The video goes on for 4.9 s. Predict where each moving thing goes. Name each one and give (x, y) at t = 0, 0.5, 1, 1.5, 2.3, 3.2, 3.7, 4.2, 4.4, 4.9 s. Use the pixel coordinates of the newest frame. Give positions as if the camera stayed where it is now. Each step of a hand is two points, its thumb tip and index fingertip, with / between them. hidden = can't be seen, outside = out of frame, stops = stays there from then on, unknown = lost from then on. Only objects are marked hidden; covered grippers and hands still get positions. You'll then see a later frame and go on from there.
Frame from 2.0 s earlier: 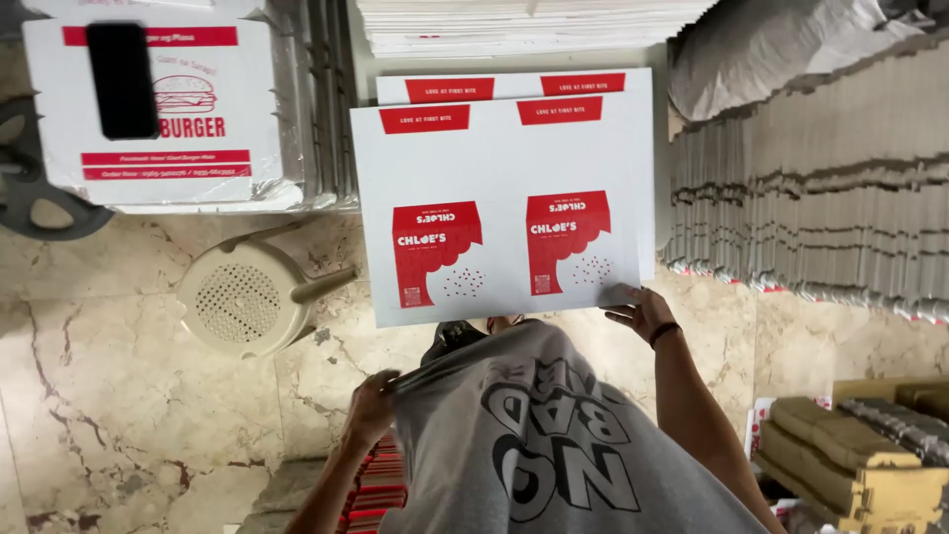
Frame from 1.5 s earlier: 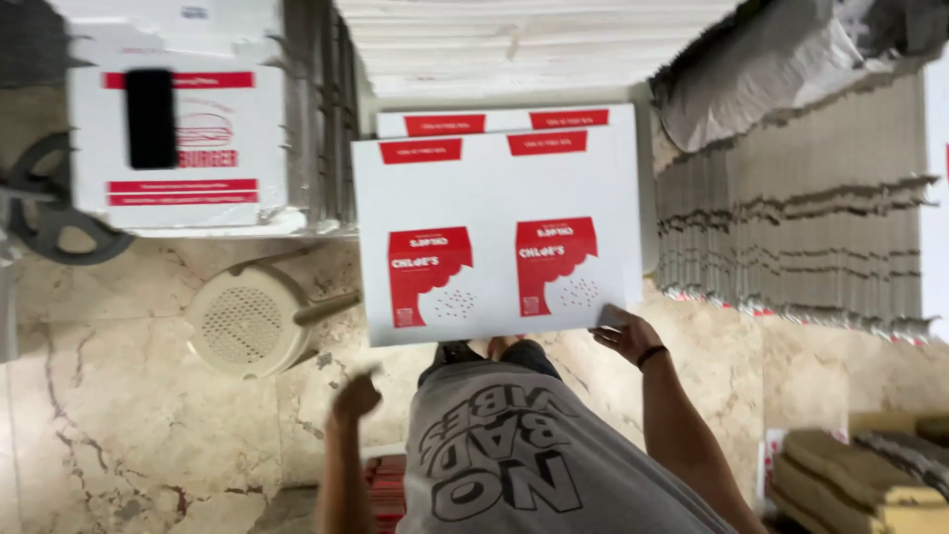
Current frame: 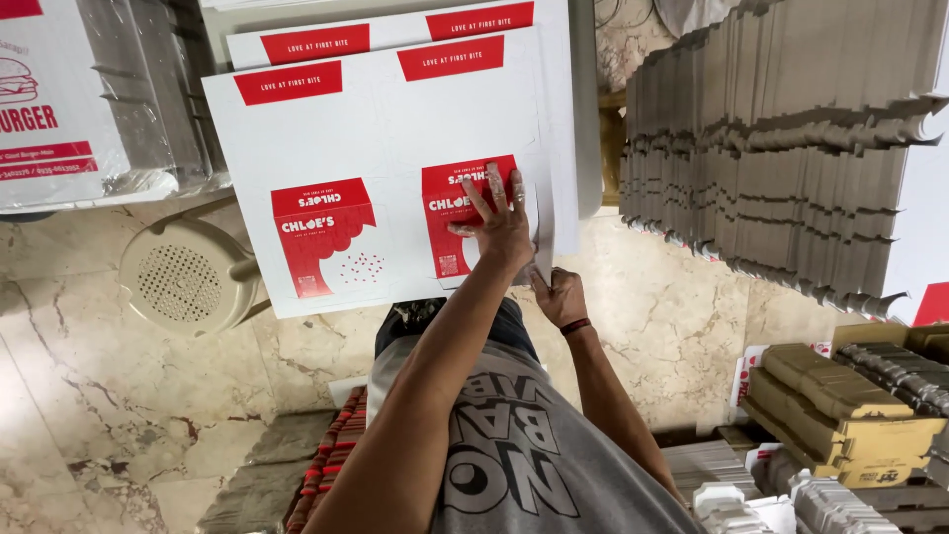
left hand: (524, 245)/(515, 175) (507, 257)/(524, 191) (514, 242)/(520, 195) (509, 192)/(517, 123) (516, 169)/(505, 102) (521, 158)/(525, 109) (523, 163)/(523, 114) (516, 161)/(520, 112) (525, 161)/(521, 114) (510, 162)/(524, 115)
right hand: (532, 272)/(547, 294) (528, 262)/(517, 272) (559, 251)/(551, 259) (533, 232)/(543, 243) (547, 160)/(537, 192) (522, 125)/(545, 158) (520, 81)/(538, 124) (514, 95)/(531, 122) (514, 49)/(538, 89) (553, 43)/(563, 66)

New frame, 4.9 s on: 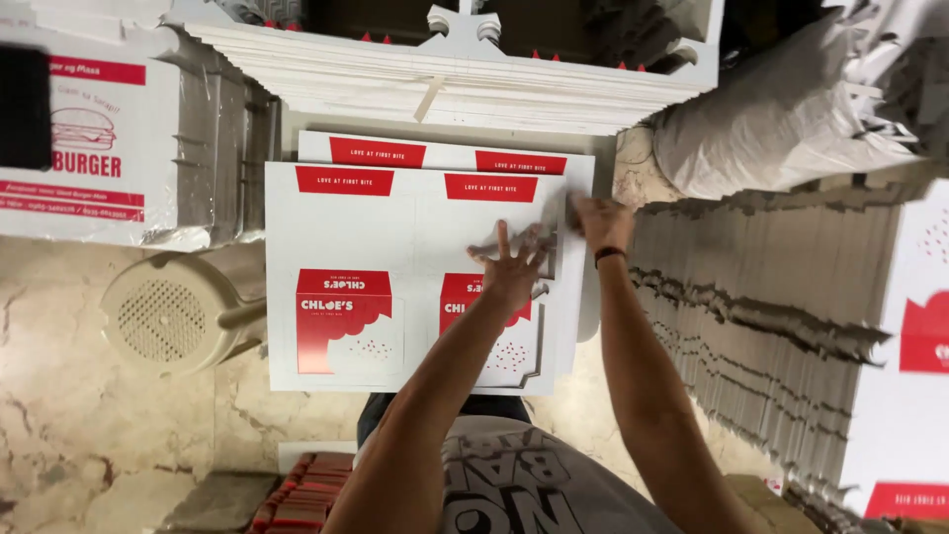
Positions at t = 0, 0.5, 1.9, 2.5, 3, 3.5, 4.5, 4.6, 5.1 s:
left hand: (526, 285)/(544, 248) (371, 354)/(383, 316) (353, 374)/(387, 324) (356, 361)/(390, 315) (362, 375)/(392, 315) (382, 378)/(398, 314) (329, 349)/(320, 291) (296, 332)/(277, 299) (302, 359)/(302, 369)
right hand: (579, 197)/(583, 215) (550, 454)/(534, 446) (391, 373)/(394, 388) (392, 371)/(397, 385) (346, 375)/(357, 374) (362, 385)/(365, 393) (314, 386)/(313, 399) (297, 394)/(305, 408) (313, 330)/(337, 355)

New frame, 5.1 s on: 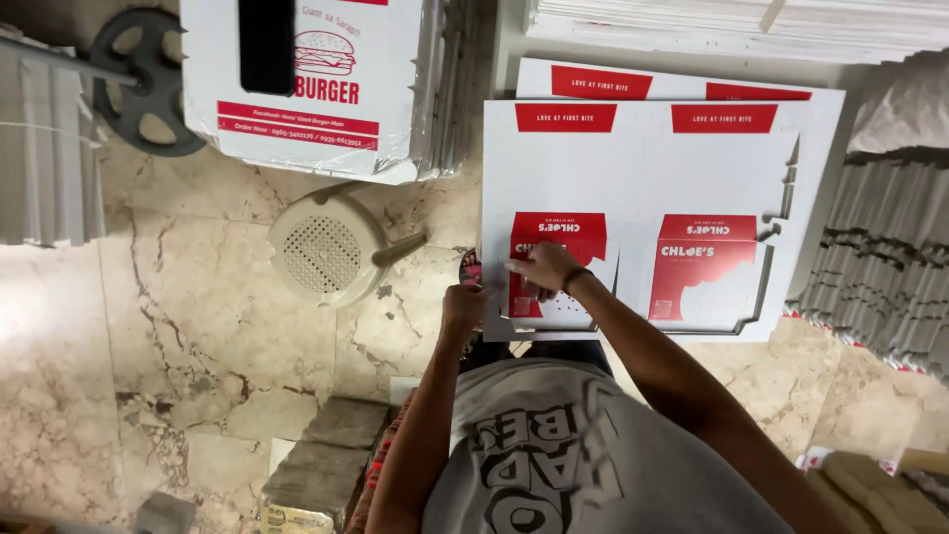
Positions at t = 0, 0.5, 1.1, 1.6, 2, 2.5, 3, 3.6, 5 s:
left hand: (492, 293)/(493, 302) (510, 243)/(508, 268) (496, 220)/(508, 253) (476, 210)/(486, 242) (505, 200)/(523, 216) (508, 292)/(512, 292) (619, 228)/(578, 179) (605, 231)/(573, 171) (635, 257)/(612, 265)
right hand: (508, 265)/(526, 291) (507, 241)/(521, 267) (484, 230)/(513, 252) (503, 221)/(520, 256) (506, 237)/(513, 256) (628, 286)/(645, 301) (634, 254)/(611, 282) (643, 248)/(627, 276) (624, 281)/(629, 301)

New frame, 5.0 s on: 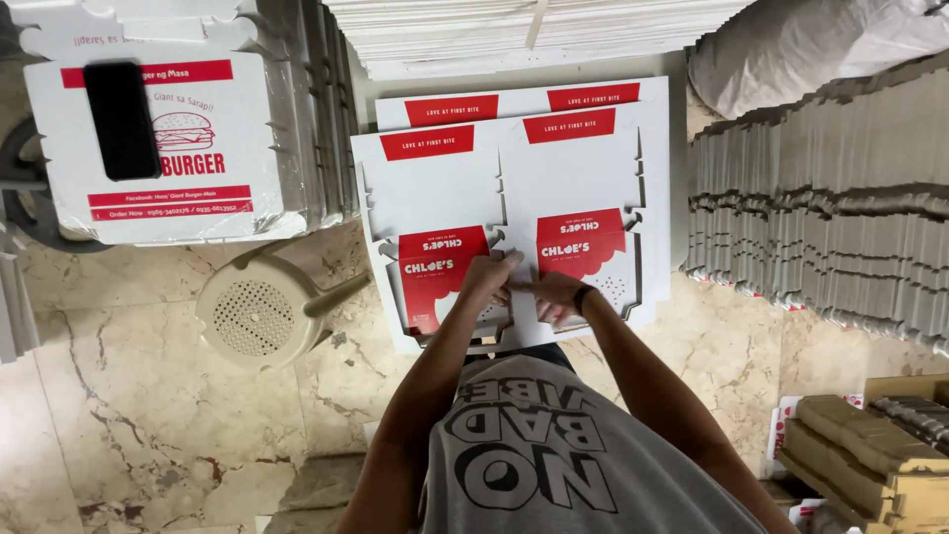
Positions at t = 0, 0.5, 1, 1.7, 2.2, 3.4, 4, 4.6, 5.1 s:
white and red Chloe's die-cut cardboard sheets: (510, 221) (510, 218) (510, 216) (511, 211) (509, 209) (501, 208) (508, 246) (661, 336) (550, 253)
left hand: (520, 254)/(508, 266) (514, 234)/(521, 260) (511, 226)/(524, 245) (500, 225)/(525, 250) (506, 213)/(533, 240) (477, 271)/(462, 255) (552, 166)/(540, 138) (646, 329)/(623, 318) (479, 330)/(479, 317)
right hand: (513, 279)/(529, 297) (522, 235)/(546, 257) (523, 234)/(551, 252) (525, 227)/(544, 254) (511, 223)/(523, 223) (607, 321)/(578, 335) (529, 328)/(508, 318) (671, 400)/(668, 379) (584, 178)/(589, 141)

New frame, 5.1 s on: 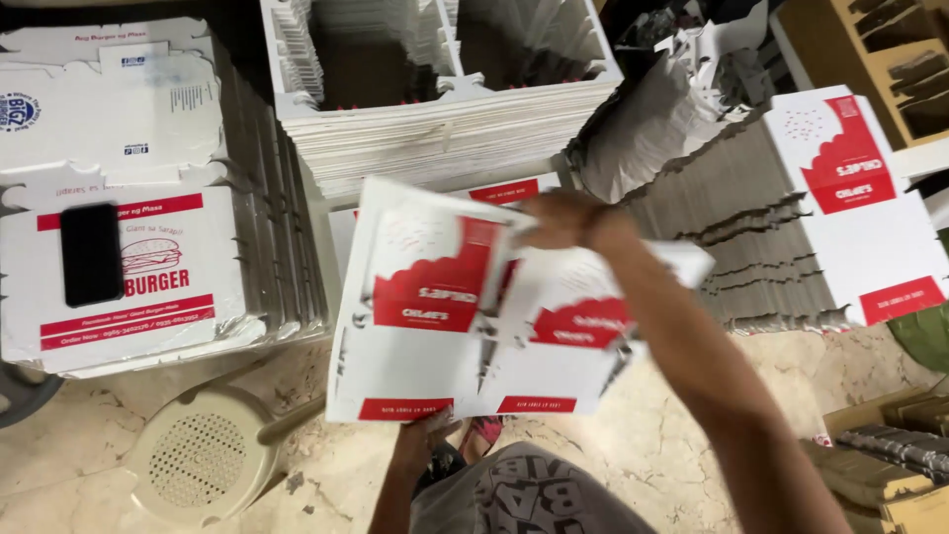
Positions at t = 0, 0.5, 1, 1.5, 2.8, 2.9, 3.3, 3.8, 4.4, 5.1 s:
white and red Chloe's die-cut cardboard sheets: (501, 314) (459, 318) (465, 315) (461, 309) (454, 305) (456, 306) (459, 302) stops
left hand: (452, 408)/(449, 399) (374, 437)/(376, 425) (404, 518)/(409, 499) (422, 493)/(426, 474) (357, 407)/(331, 391) (358, 406)/(326, 391) (513, 350)/(502, 309) (574, 350)/(564, 304) (575, 345)/(566, 306) (562, 352)/(559, 300)
right hand: (513, 244)/(512, 221) (587, 345)/(612, 341) (587, 382)/(585, 380) (591, 360)/(591, 356) (588, 348)/(586, 340) (589, 348)/(587, 342) (598, 358)/(597, 353) (587, 358)/(593, 356) (589, 354)/(594, 355) (581, 351)/(599, 373)

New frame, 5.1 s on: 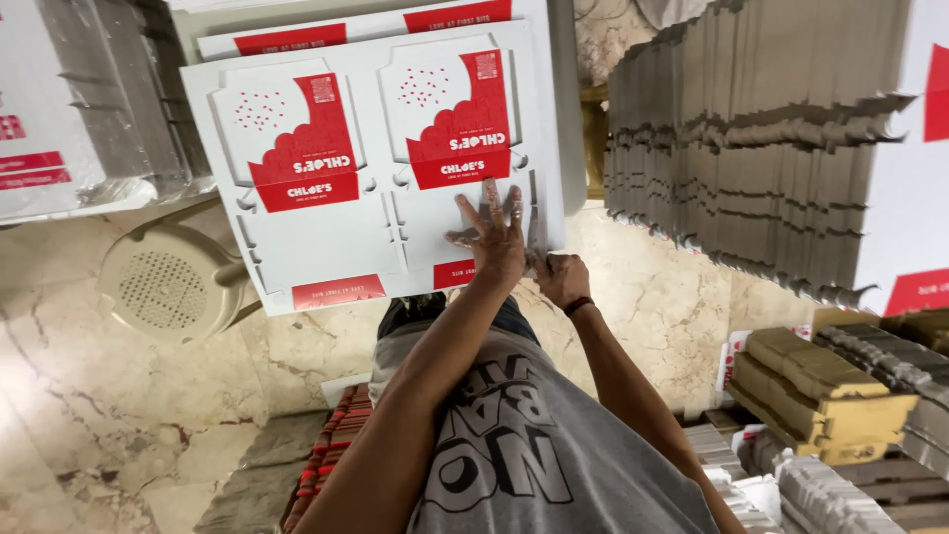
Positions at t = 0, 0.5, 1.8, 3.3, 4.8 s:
left hand: (508, 252)/(514, 191) (501, 237)/(513, 186) (449, 262)/(486, 262) (440, 249)/(485, 235) (443, 245)/(490, 219)
right hand: (528, 255)/(545, 281) (525, 263)/(531, 294) (456, 272)/(449, 289) (419, 275)/(429, 293) (408, 274)/(408, 288)

